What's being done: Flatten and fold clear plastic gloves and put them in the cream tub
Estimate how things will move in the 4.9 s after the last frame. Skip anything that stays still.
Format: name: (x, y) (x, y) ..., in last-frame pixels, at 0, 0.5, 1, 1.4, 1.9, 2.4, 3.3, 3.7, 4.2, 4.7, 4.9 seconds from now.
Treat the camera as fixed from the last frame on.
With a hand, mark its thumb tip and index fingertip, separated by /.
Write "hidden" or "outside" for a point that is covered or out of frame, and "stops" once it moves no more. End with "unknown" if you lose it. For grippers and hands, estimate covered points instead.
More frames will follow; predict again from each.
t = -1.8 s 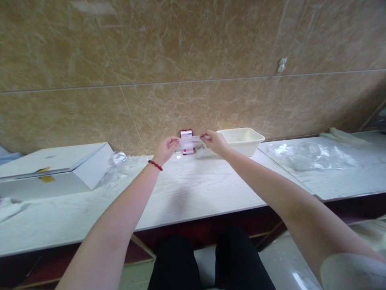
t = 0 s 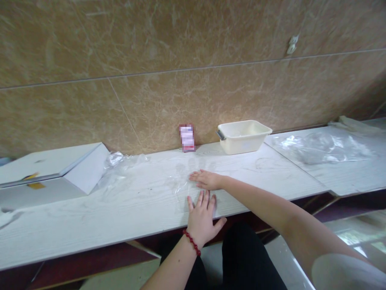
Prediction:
clear plastic glove: (192, 182) (192, 181) (193, 181) (196, 179) (198, 175) (192, 178) (188, 183) stops
left hand: (226, 219)/(216, 196) (227, 222)/(217, 195) (202, 200)/(198, 186) (204, 182)/(207, 175) (195, 172)/(198, 165) (173, 170)/(167, 166) (178, 173)/(176, 175) (181, 174)/(180, 175) (179, 186)/(178, 180) (175, 181)/(178, 179) (177, 185)/(179, 178)
right hand: (197, 186)/(189, 179) (196, 170)/(192, 161) (198, 187)/(196, 176) (196, 197)/(199, 183) (196, 197)/(197, 181) (196, 196)/(198, 180) (185, 180)/(181, 182) (185, 178)/(181, 169) (187, 177)/(183, 177) (190, 180)/(186, 184) (191, 180)/(187, 184)

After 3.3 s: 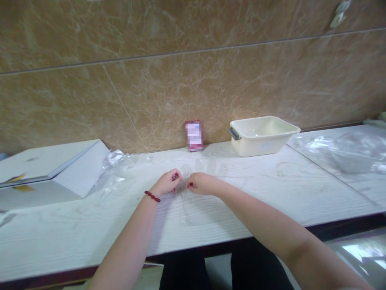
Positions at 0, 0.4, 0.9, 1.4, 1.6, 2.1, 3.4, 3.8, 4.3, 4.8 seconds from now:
clear plastic glove: (194, 191) (196, 192) (197, 193) (195, 193) (195, 194) (196, 194) (197, 192) (203, 191) (202, 189) (206, 187)
left hand: (183, 178)/(180, 180) (187, 180)/(185, 181) (184, 194)/(183, 186) (179, 188)/(182, 185) (181, 193)/(185, 184) (182, 199)/(185, 185) (182, 203)/(184, 185) (187, 197)/(186, 185) (210, 189)/(211, 178) (209, 169)/(208, 164)
right hand: (191, 187)/(187, 189) (191, 185)/(186, 174) (193, 183)/(189, 184) (197, 188)/(193, 192) (198, 188)/(193, 192) (201, 187)/(194, 191) (203, 176)/(201, 172) (226, 160)/(226, 160) (222, 164)/(220, 164) (213, 167)/(212, 163)

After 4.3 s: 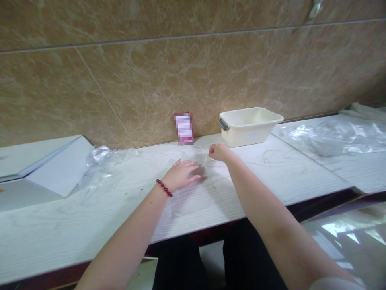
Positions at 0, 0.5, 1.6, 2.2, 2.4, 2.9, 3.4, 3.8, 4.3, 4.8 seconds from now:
left hand: (200, 177)/(201, 168) (199, 159)/(199, 155) (193, 167)/(194, 163) (192, 167)/(194, 162) (192, 166)/(193, 163) (201, 170)/(199, 162) (205, 179)/(204, 170) (207, 179)/(204, 171) (209, 179)/(204, 171) (205, 178)/(200, 168)
right hand: (212, 154)/(210, 154) (203, 157)/(202, 153) (209, 170)/(204, 165) (209, 171)/(205, 165) (211, 170)/(205, 164) (208, 172)/(203, 165) (206, 171)/(202, 162) (206, 173)/(203, 163) (208, 173)/(202, 165) (211, 176)/(202, 164)

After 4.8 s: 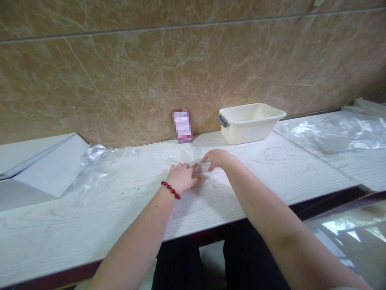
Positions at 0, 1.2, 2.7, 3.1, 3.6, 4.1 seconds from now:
clear plastic glove: (195, 179) (195, 179) (193, 198) (187, 216) (188, 190) (185, 181)
left hand: (204, 177)/(199, 167) (205, 178)/(202, 169) (176, 229)/(184, 219) (172, 253)/(177, 223) (169, 192)/(172, 192) (170, 176)/(170, 178)
right hand: (210, 175)/(201, 162) (210, 174)/(201, 163) (237, 235)/(214, 191) (219, 224)/(204, 222) (203, 181)/(202, 182) (199, 170)/(203, 170)

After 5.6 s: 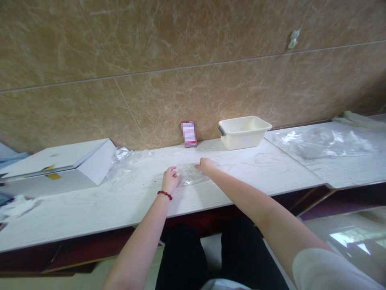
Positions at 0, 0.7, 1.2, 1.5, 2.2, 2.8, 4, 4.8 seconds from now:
clear plastic glove: (189, 174) (197, 173) (198, 174) (199, 172) (198, 169) (198, 170) (191, 172) (182, 173)
left hand: (178, 176)/(177, 168) (192, 175)/(190, 168) (194, 176)/(192, 167) (198, 178)/(193, 168) (200, 179)/(196, 168) unknown
right hand: (195, 166)/(201, 164) (200, 160)/(203, 167) (204, 175)/(205, 171) (205, 162)/(206, 162) (207, 147)/(205, 150) (202, 149)/(201, 151) (195, 171)/(194, 163) (186, 173)/(187, 165)

